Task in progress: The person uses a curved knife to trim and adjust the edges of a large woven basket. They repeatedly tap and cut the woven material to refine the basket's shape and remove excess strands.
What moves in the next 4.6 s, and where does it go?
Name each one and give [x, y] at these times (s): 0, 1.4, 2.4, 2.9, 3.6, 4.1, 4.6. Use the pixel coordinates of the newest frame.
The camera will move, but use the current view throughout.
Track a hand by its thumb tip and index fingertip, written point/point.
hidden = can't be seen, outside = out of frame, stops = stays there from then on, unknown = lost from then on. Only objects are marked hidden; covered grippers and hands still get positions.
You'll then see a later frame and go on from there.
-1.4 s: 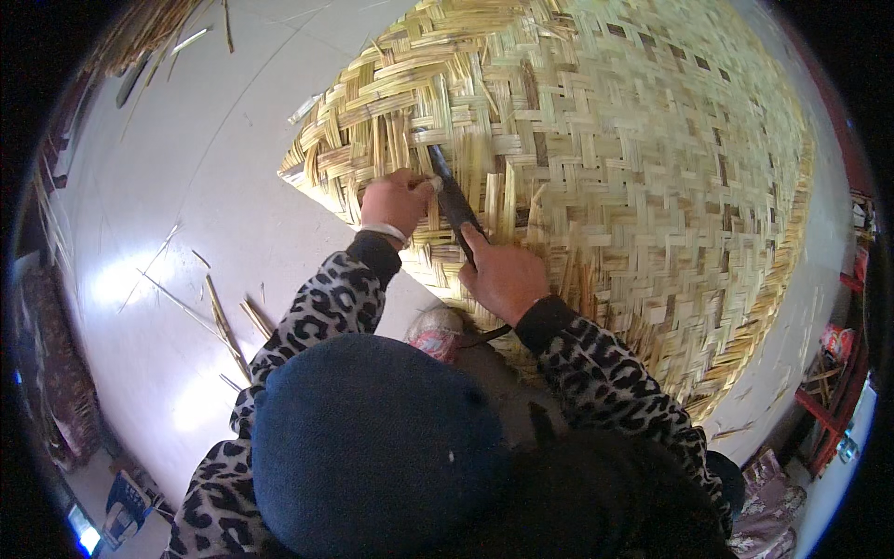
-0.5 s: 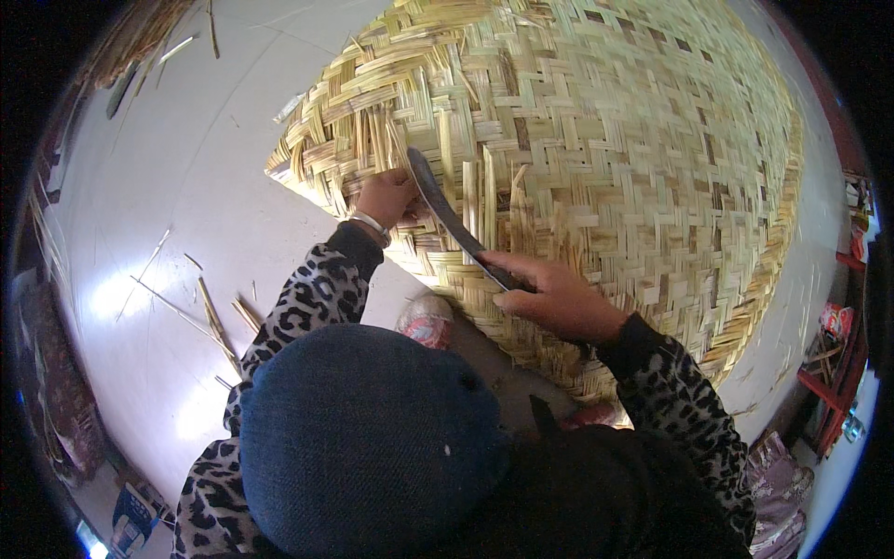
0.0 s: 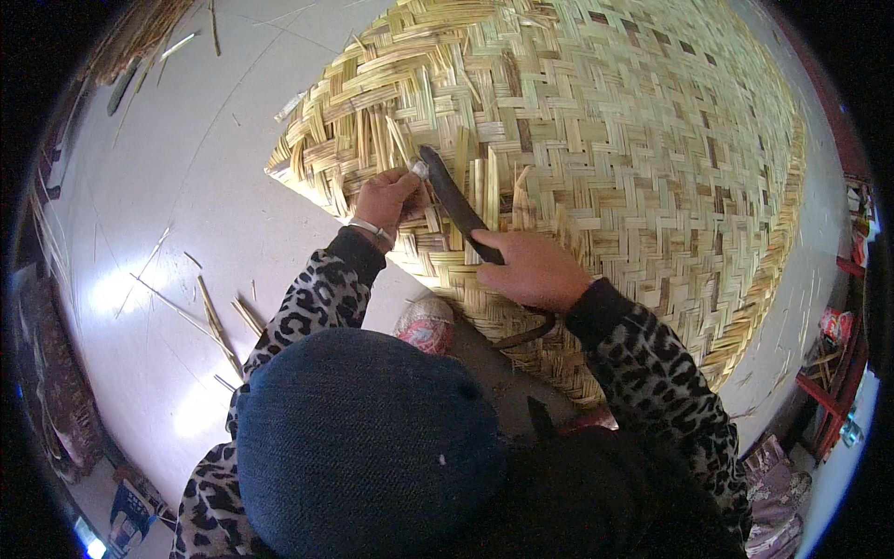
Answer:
curved dark metal knife: [468, 221] [459, 221] [470, 228] [527, 221] [480, 238] [462, 223] [465, 218]
left hand: [411, 170]/[415, 181] [412, 169]/[417, 179] [429, 193]/[409, 193] [450, 175]/[450, 182] [427, 177]/[430, 187] [428, 191]/[426, 204] [442, 205]/[426, 206]
right hand: [485, 273]/[488, 237] [473, 274]/[475, 243] [492, 291]/[490, 248] [561, 297]/[543, 239] [486, 278]/[490, 248] [469, 273]/[474, 241] [471, 268]/[477, 229]

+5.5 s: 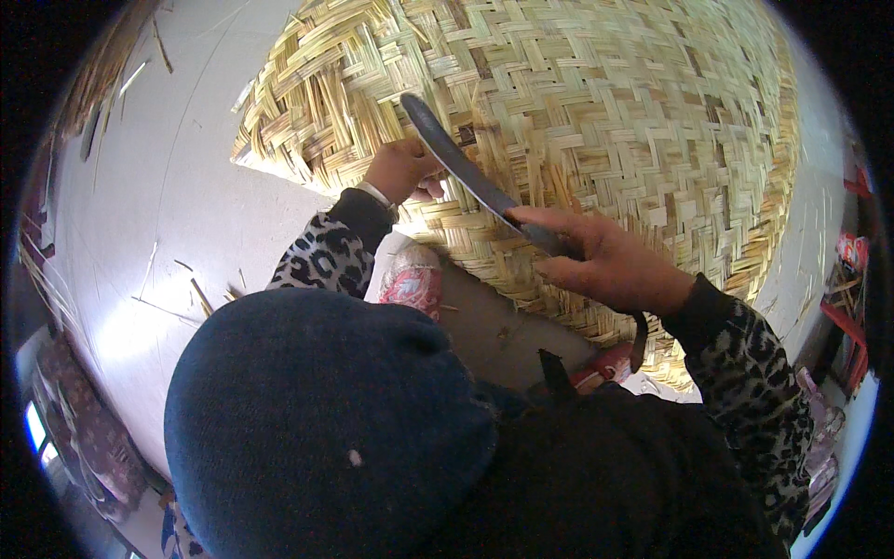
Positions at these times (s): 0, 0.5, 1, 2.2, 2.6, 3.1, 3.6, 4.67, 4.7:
curved dark metal knife: [492, 198] [481, 208] [457, 183] [544, 179] [503, 215] [477, 187] [482, 183] [556, 217] [553, 221]
left hand: [441, 161]/[439, 167] [415, 160]/[419, 169] [410, 148]/[414, 160] [429, 138]/[431, 140] [433, 163]/[432, 173] [425, 149]/[430, 157] [450, 158]/[441, 160] [480, 173]/[465, 183] [475, 175]/[459, 185]
right hand: [550, 270]/[517, 217] [521, 253]/[496, 218] [471, 231]/[468, 188] [599, 265]/[569, 209] [543, 271]/[521, 234] [501, 238]/[495, 199] [496, 229]/[492, 187] [607, 293]/[586, 245] [603, 295]/[583, 250]

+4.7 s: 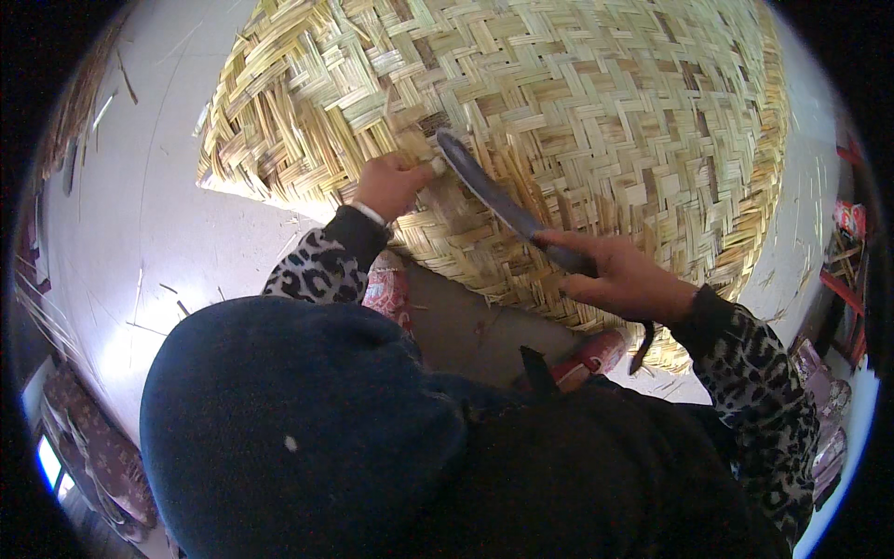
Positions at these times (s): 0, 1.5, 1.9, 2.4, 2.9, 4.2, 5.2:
curved dark metal knife: [511, 212] [472, 196] [468, 187] [478, 194] [485, 188] [360, 136] [358, 125]
left hand: [432, 170]/[418, 181] [431, 173]/[428, 186] [434, 188]/[430, 197] [434, 173]/[424, 187] [439, 179]/[401, 175] [285, 164]/[280, 153] [273, 190]/[265, 182]
right hand: [570, 287]/[548, 239] [489, 248]/[477, 197] [492, 248]/[475, 194] [498, 243]/[480, 194] [516, 234]/[495, 195] [409, 133]/[382, 131] [412, 177]/[398, 134]

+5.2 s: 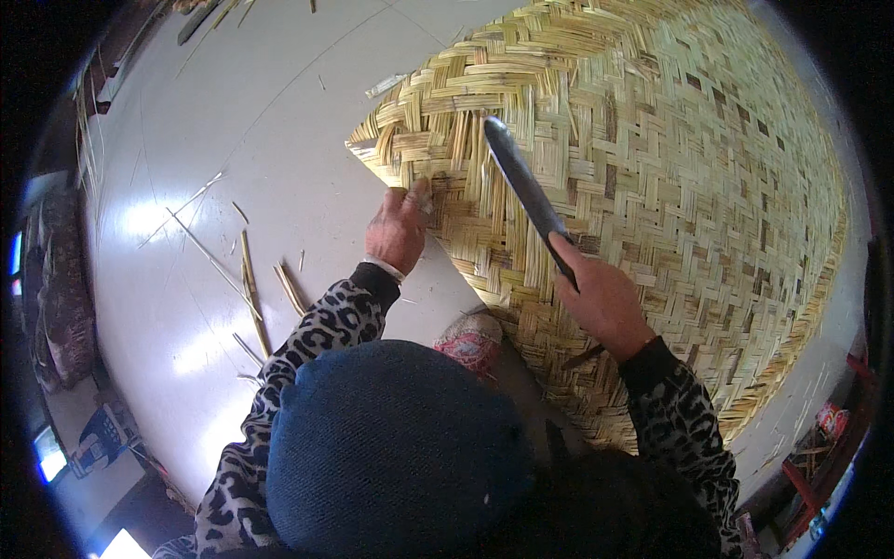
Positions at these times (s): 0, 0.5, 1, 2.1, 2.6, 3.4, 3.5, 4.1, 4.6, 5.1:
curved dark metal knife: [539, 210] [559, 177] [533, 207] [584, 225] [582, 251] [606, 272] [606, 275] [601, 271] stops
flat pale reed strip: [251, 291] [251, 291] [251, 291] [268, 323] [321, 240] [615, 311] [612, 307] [553, 176] [477, 123] [467, 129]
left hand: [424, 205]/[420, 191] [427, 180]/[420, 170] [435, 142]/[417, 136] [273, 306]/[275, 308] [338, 206]/[345, 198] [501, 291]/[499, 285] [504, 292]/[502, 278] [495, 207]/[493, 203] [455, 163]/[452, 168] [454, 170]/[448, 174]
right hand: [560, 282]/[563, 238] [563, 266]/[576, 212] [555, 277]/[556, 230] [592, 324]/[600, 285] [571, 304]/[589, 265] [570, 258]/[562, 253] [572, 250]/[566, 244] [590, 266]/[593, 260] [592, 295]/[592, 289] [596, 298]/[594, 293]

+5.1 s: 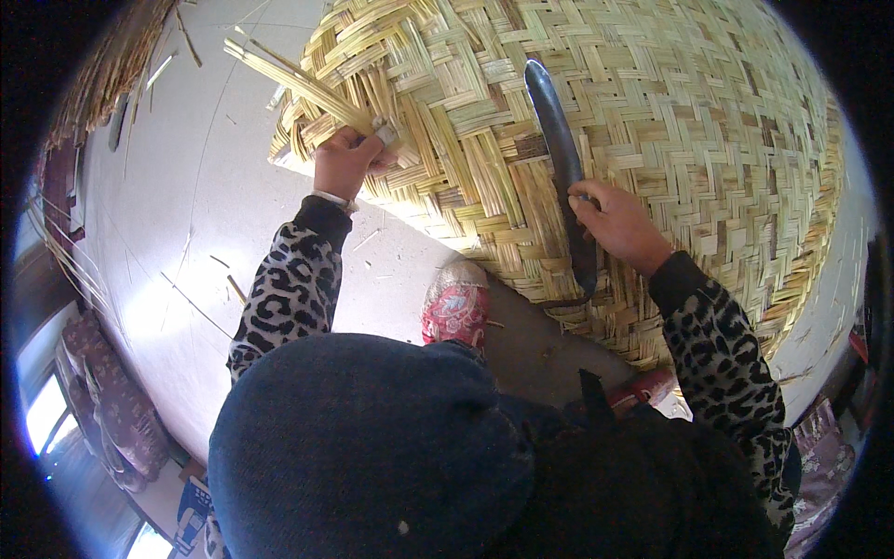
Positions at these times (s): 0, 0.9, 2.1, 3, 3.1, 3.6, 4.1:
curved dark metal knife: [567, 168] [567, 166] [484, 163] [437, 86] [438, 88] [446, 92] [446, 91]
flat pale reed strip: [321, 96] [372, 76] [379, 84] [383, 91] [381, 93] [392, 104] [393, 109]
left hand: [376, 134]/[374, 140] [400, 139]/[403, 126] [365, 45]/[368, 49] [372, 30]/[372, 30] [370, 31]/[369, 28] [389, 53]/[374, 54] [363, 61]/[357, 64]
right hand: [576, 202]/[576, 197] [572, 242]/[582, 196] [528, 209]/[520, 169] [486, 107]/[474, 85] [487, 110]/[476, 88] [479, 111]/[469, 90] [486, 111]/[479, 93]

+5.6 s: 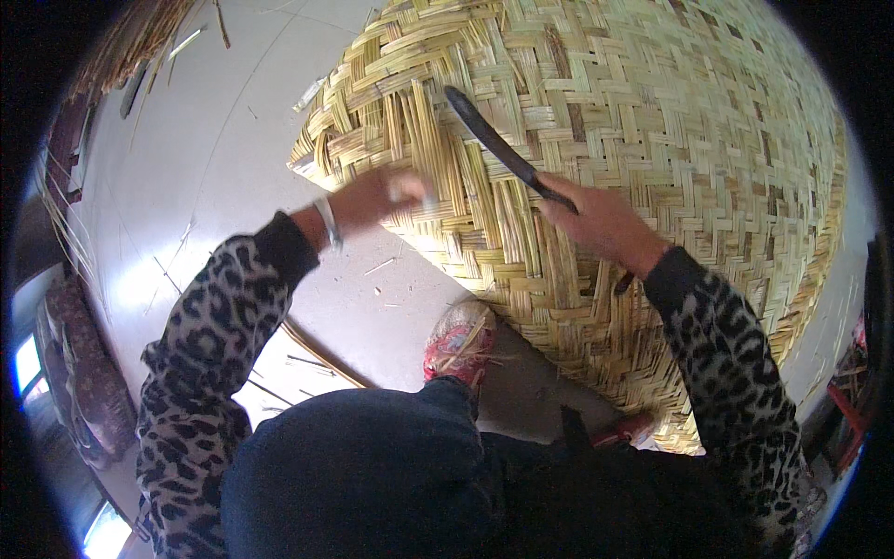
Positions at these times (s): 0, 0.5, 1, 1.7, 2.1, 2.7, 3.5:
curved dark metal knife: [520, 168] [524, 179] [516, 197] [489, 173] [484, 191] [490, 187] [493, 189]
flat pale reed strip: [426, 140] [428, 151] [428, 154] [428, 158] [427, 165] stops
left hand: [428, 209]/[430, 195] [427, 101]/[400, 101] [421, 101]/[419, 108] [418, 113]/[415, 131] [419, 122]/[412, 134] [419, 130]/[416, 143] [422, 137]/[421, 148]
right hand: [547, 206]/[544, 176] [561, 239]/[558, 205] [554, 261]/[547, 212] [511, 220]/[521, 203] [499, 241]/[503, 207] [516, 236]/[520, 206] [517, 236]/[521, 210]

